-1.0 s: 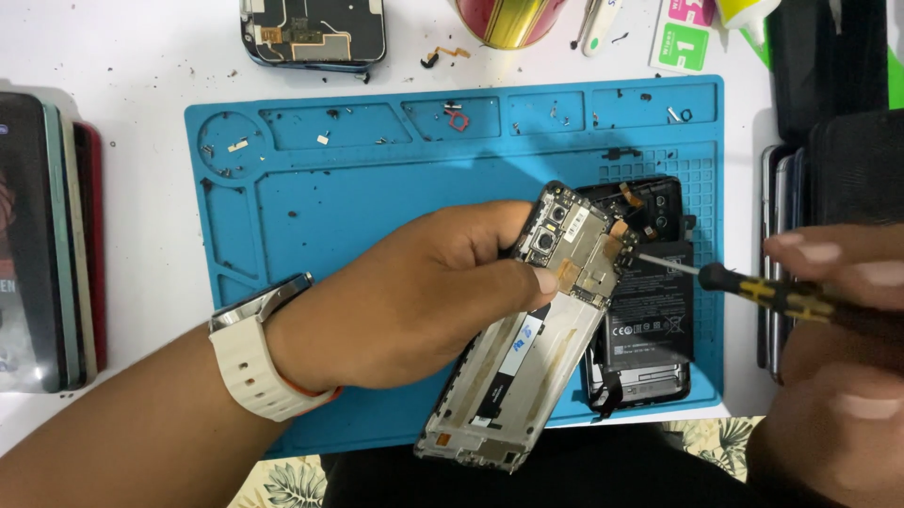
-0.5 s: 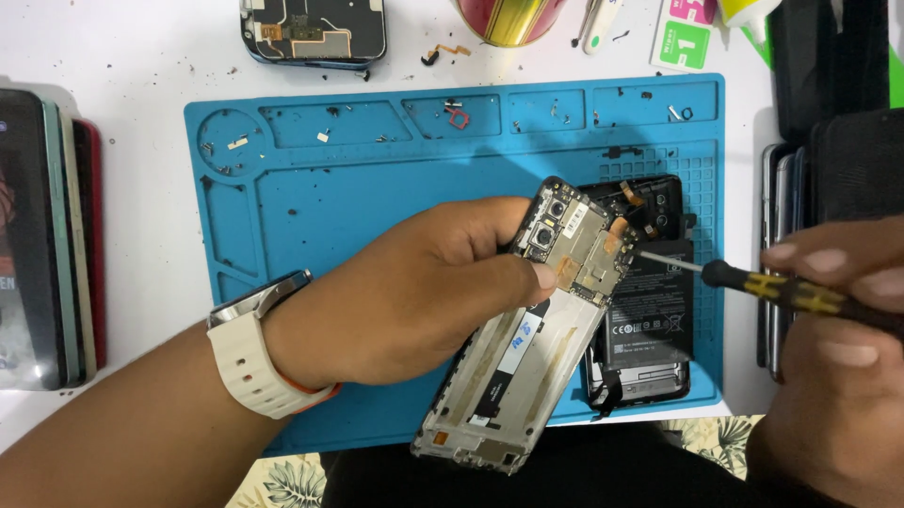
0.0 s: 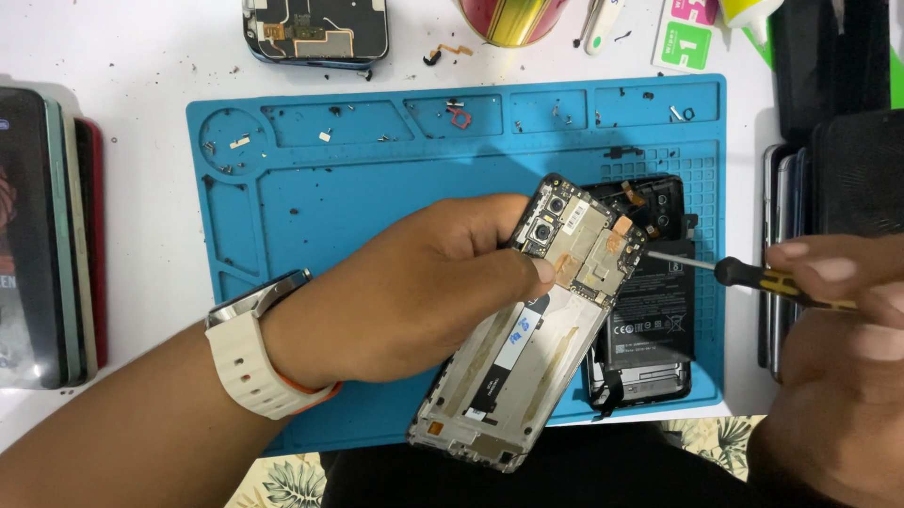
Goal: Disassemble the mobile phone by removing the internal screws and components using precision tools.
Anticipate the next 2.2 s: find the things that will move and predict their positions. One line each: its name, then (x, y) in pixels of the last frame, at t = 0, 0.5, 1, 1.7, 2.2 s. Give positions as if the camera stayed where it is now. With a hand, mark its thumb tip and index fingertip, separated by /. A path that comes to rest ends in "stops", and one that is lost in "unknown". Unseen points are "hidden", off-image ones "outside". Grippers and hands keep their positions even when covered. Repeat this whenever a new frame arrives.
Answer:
left hand: (544, 261)/(504, 291) (552, 264)/(496, 289) (550, 264)/(483, 280) (542, 262)/(495, 289) (541, 262)/(502, 289)
right hand: (864, 284)/(815, 274) (824, 271)/(797, 281) (862, 327)/(835, 305) (837, 294)/(820, 270) (847, 298)/(807, 288)

